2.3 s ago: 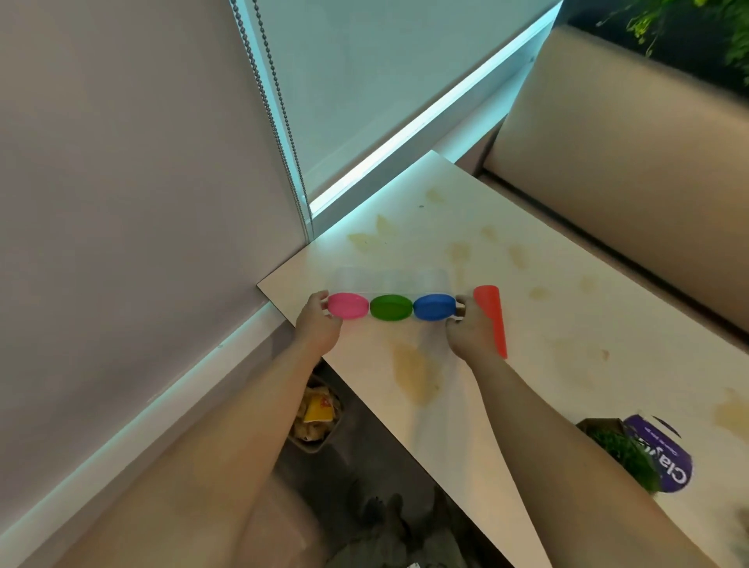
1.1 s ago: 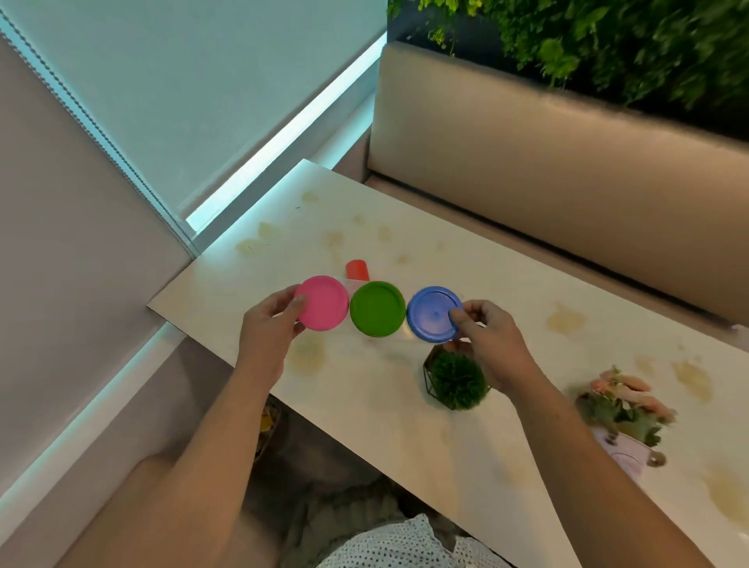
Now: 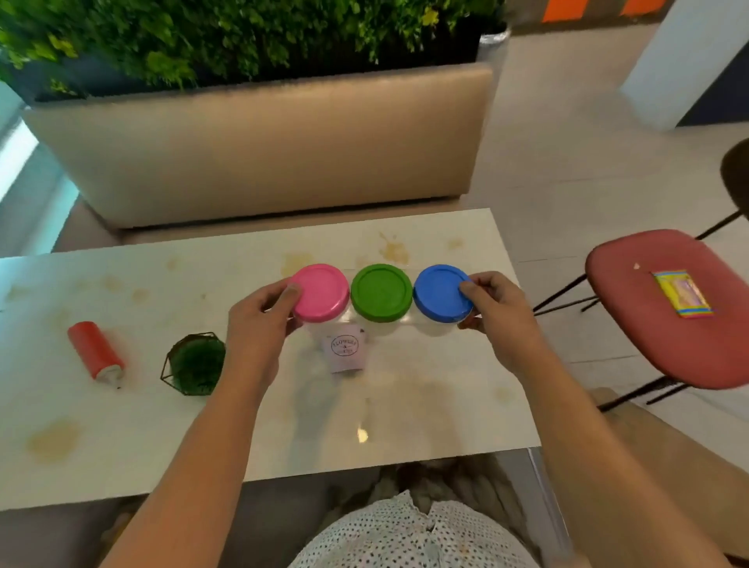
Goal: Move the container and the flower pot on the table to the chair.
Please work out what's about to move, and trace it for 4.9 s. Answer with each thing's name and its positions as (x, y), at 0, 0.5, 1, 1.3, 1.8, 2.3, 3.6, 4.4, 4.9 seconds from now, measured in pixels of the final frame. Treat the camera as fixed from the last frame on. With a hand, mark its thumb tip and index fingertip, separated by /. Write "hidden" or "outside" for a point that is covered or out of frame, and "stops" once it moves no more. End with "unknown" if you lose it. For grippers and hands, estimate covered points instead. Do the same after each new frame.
three-jar container with pink, green and blue lids: (382, 293) (585, 277) (648, 275) (686, 284) outside outside outside stops
left hand: (294, 289)/(292, 278) (514, 261)/(502, 254) (579, 258)/(566, 249) (626, 256)/(616, 245) (721, 239)/(704, 228) (747, 241)/(718, 219) (737, 249)/(716, 237) outside/(723, 223) (685, 242)/(668, 209)
right hand: (464, 285)/(463, 288) (679, 274)/(682, 277) (742, 278)/(743, 281) outside outside outside outside outside (736, 269)/(742, 248)

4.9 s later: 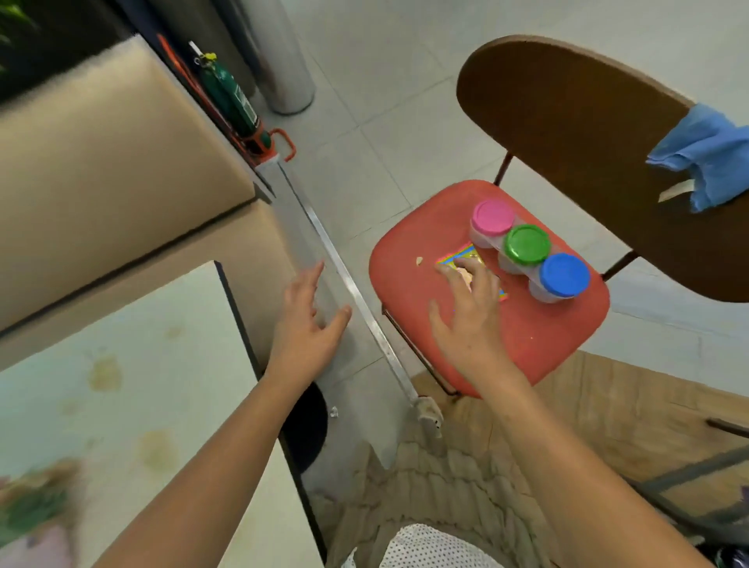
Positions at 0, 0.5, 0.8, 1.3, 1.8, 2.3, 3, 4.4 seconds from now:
pink pot of peach flowers: (35, 521) (35, 521) (35, 521) (35, 521) (35, 521) (36, 526) outside (238, 417)
left hand: (350, 302)/(322, 257) outside outside outside outside outside outside (165, 515)/(167, 465)
right hand: (437, 303)/(440, 268) (122, 490)/(114, 443) outside outside outside (7, 549)/(15, 537) outside (244, 463)/(245, 458)

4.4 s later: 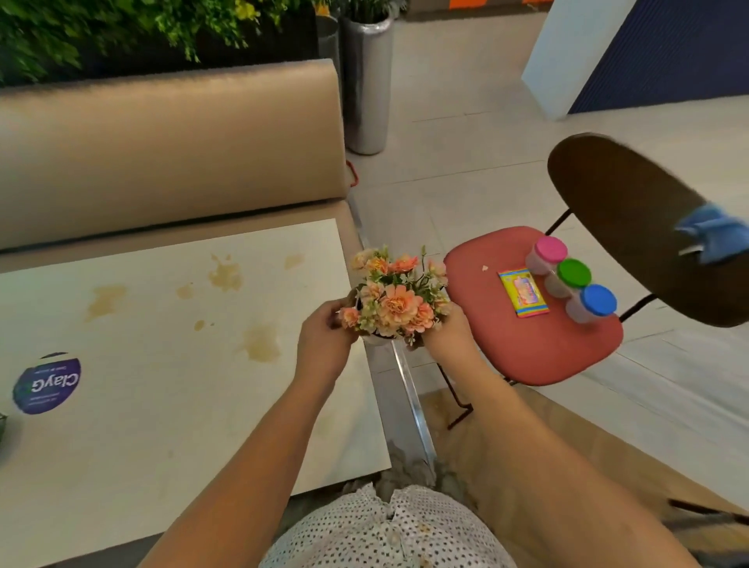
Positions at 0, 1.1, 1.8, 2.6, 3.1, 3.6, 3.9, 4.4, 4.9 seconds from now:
pink pot of peach flowers: (396, 299) (509, 241) (506, 229) (512, 234) stops
left hand: (361, 329)/(357, 306) (487, 250)/(500, 239) (494, 242)/(506, 230) (495, 250)/(500, 237) (453, 259)/(440, 236) (297, 306)/(279, 284) (176, 363)/(156, 339) (64, 416)/(29, 400) outside
right hand: (416, 315)/(408, 318) (518, 253)/(521, 245) (517, 247)/(514, 243) (522, 252)/(527, 243) (484, 273)/(481, 262) (358, 286)/(353, 276) (253, 333)/(251, 315) (165, 344)/(158, 326) (62, 389)/(52, 371)

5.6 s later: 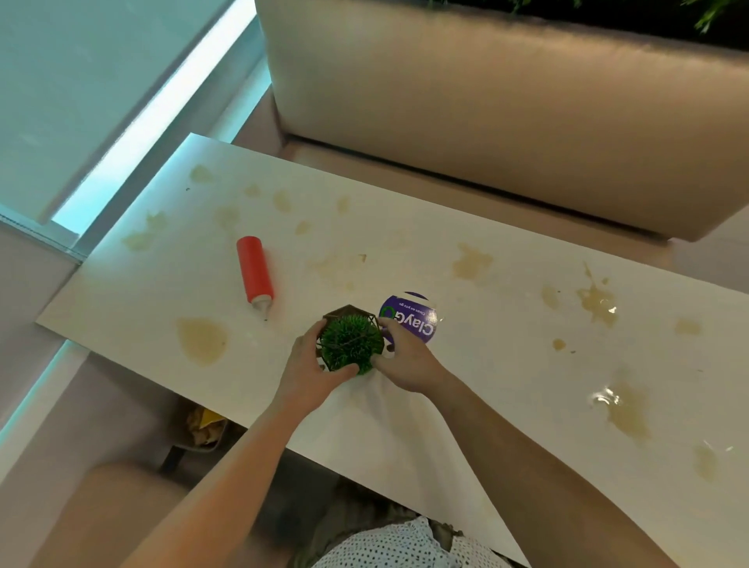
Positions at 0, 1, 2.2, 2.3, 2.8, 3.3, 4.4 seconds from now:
green plant in geometric wire pot: (351, 341) (410, 313) outside outside outside outside outside
left hand: (358, 368)/(326, 319) (423, 325)/(400, 273) outside outside outside outside outside
right hand: (370, 358)/(376, 321) (448, 318)/(438, 319) outside outside outside outside outside

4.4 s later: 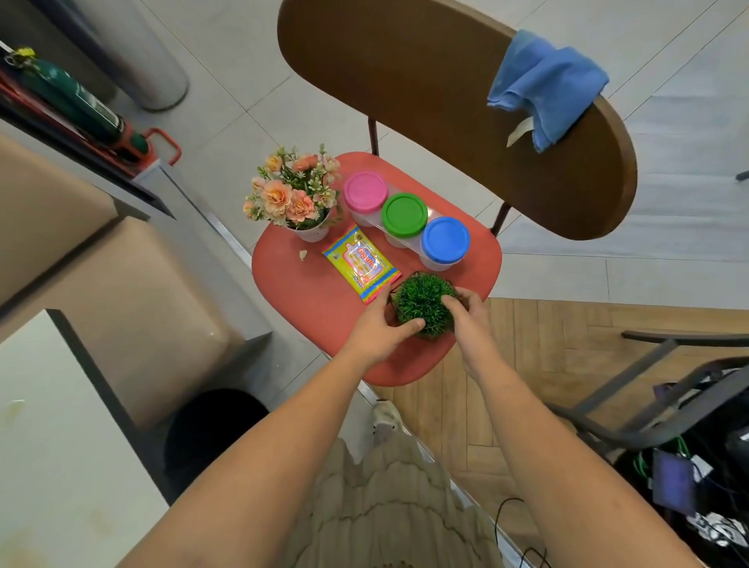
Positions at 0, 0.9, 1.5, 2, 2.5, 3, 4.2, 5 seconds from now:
left hand: (425, 325)/(393, 285) (214, 396)/(153, 351) outside outside outside outside outside outside
right hand: (442, 296)/(447, 289) (282, 373)/(277, 342) outside outside outside outside outside outside

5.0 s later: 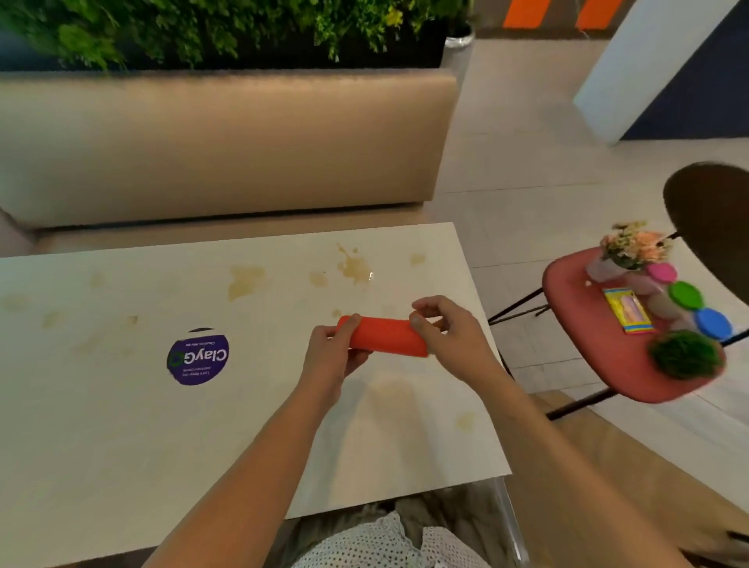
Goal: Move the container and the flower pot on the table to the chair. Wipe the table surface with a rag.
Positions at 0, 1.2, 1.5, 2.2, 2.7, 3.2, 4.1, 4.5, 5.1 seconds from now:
red squeeze bottle: (389, 336) (618, 314) (639, 308) (667, 305) (628, 305) (629, 305) (653, 304) stops
blue rag: hidden outside outside outside outside outside outside outside (657, 335)
left hand: (355, 316)/(347, 332) (606, 297)/(575, 282) (659, 311)/(636, 306) (682, 297)/(634, 281) (640, 292)/(598, 291) (640, 299)/(589, 290) outside outside (657, 312)/(649, 327)
right hand: (416, 316)/(413, 306) (635, 333)/(634, 302) (650, 326)/(658, 305) (719, 336)/(720, 319) (697, 359)/(698, 337) (705, 359)/(713, 333) outside outside (704, 337)/(687, 324)

